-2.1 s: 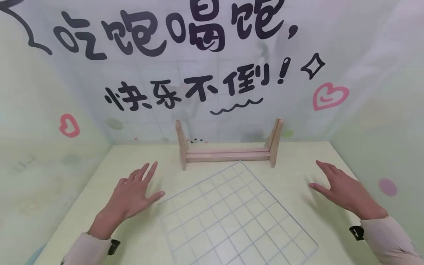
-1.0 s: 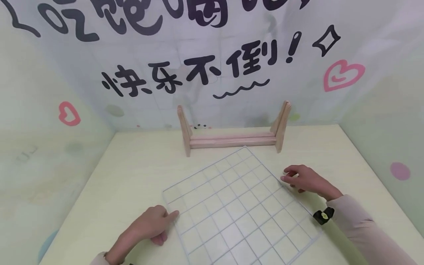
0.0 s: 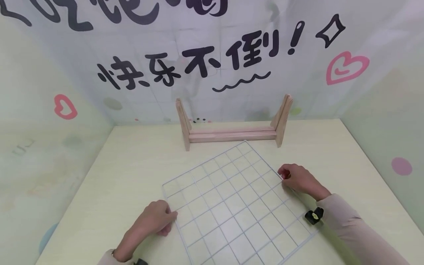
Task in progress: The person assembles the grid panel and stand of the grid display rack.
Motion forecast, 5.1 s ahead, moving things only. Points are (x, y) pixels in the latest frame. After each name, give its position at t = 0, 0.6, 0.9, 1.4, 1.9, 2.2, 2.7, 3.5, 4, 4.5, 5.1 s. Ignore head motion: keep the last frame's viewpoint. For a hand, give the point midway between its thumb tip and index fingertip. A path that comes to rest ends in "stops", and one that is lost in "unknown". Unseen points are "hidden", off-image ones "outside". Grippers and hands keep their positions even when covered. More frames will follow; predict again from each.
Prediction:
white wire grid panel: (234, 197) (235, 198) (234, 195) (233, 188) (231, 178) (228, 170) (226, 162) (227, 147) (229, 139) (232, 131) (234, 127)
left hand: (168, 217) (165, 205) (167, 199) (166, 183) (164, 169) (162, 164) (164, 155) (166, 143) (165, 127) (168, 122) (167, 122)
right hand: (276, 179) (274, 179) (273, 178) (278, 171) (280, 163) (282, 157) (283, 151) (284, 143) (285, 139) (290, 138) (293, 137)

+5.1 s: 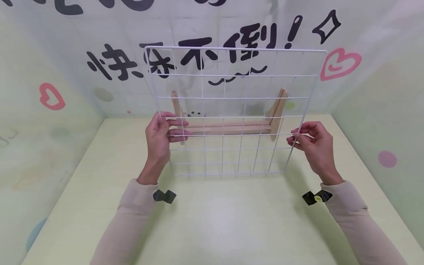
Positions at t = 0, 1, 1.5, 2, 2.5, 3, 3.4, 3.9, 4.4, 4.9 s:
white wire grid panel: (232, 121) (236, 94) (242, 92) (248, 91) (248, 90) (249, 90) (248, 89) (252, 86) (251, 84) (251, 79)
left hand: (164, 116) (159, 96) (165, 94) (170, 92) (173, 92) (173, 92) (172, 90) (159, 97) (171, 116) (177, 119)
right hand: (289, 131) (294, 113) (255, 106) (234, 101) (232, 100) (233, 99) (232, 97) (235, 94) (234, 92) (235, 86)

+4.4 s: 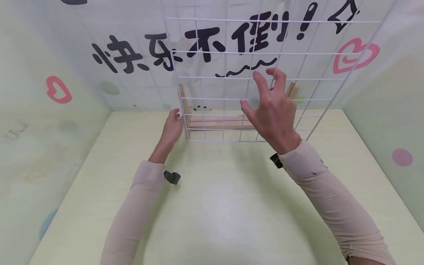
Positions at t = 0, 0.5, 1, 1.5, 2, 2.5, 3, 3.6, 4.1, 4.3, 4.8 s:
white wire grid panel: (261, 77) (261, 73) (260, 68) (260, 61) (260, 53) (258, 41) (259, 32) (258, 25) (256, 19) (255, 18) (252, 19)
wooden rack stand: (233, 122) (233, 122) (233, 124) (234, 125) (236, 129) (237, 132) (238, 135) (239, 136) (240, 138) stops
left hand: (177, 110) (183, 113) (184, 120) (184, 119) (183, 123) (183, 127) (184, 129) (184, 130) (185, 131) (184, 131) (185, 135)
right hand: (243, 86) (244, 80) (246, 77) (244, 71) (243, 63) (245, 53) (244, 44) (242, 37) (241, 30) (240, 29) (237, 31)

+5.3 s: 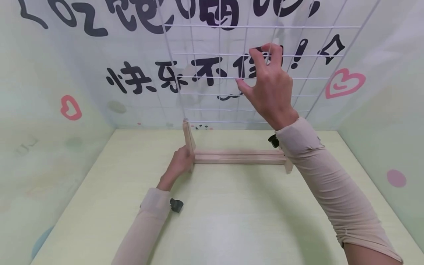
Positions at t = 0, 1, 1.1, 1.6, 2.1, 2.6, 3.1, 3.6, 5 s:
white wire grid panel: (249, 55) (250, 61) (250, 60) (249, 65) (250, 70) (251, 71) (250, 73) (250, 73) (249, 83)
left hand: (188, 150) (187, 148) (186, 143) (170, 118) (170, 100) (186, 87) (187, 89) (186, 89) (187, 98)
right hand: (238, 64) (238, 70) (239, 70) (238, 74) (239, 80) (238, 81) (244, 78) (326, 51) (322, 69)

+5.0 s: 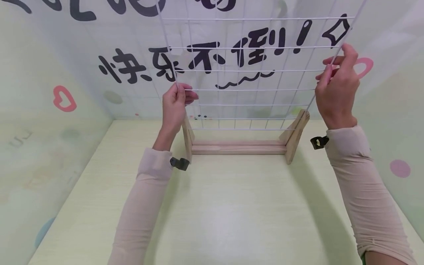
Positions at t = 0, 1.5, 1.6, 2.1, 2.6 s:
white wire grid panel: (248, 70) (249, 83) (249, 84) (248, 91) (247, 96)
left hand: (182, 87) (182, 91) (182, 91) (182, 97) (183, 101)
right hand: (327, 53) (318, 67) (317, 69) (314, 76) (311, 81)

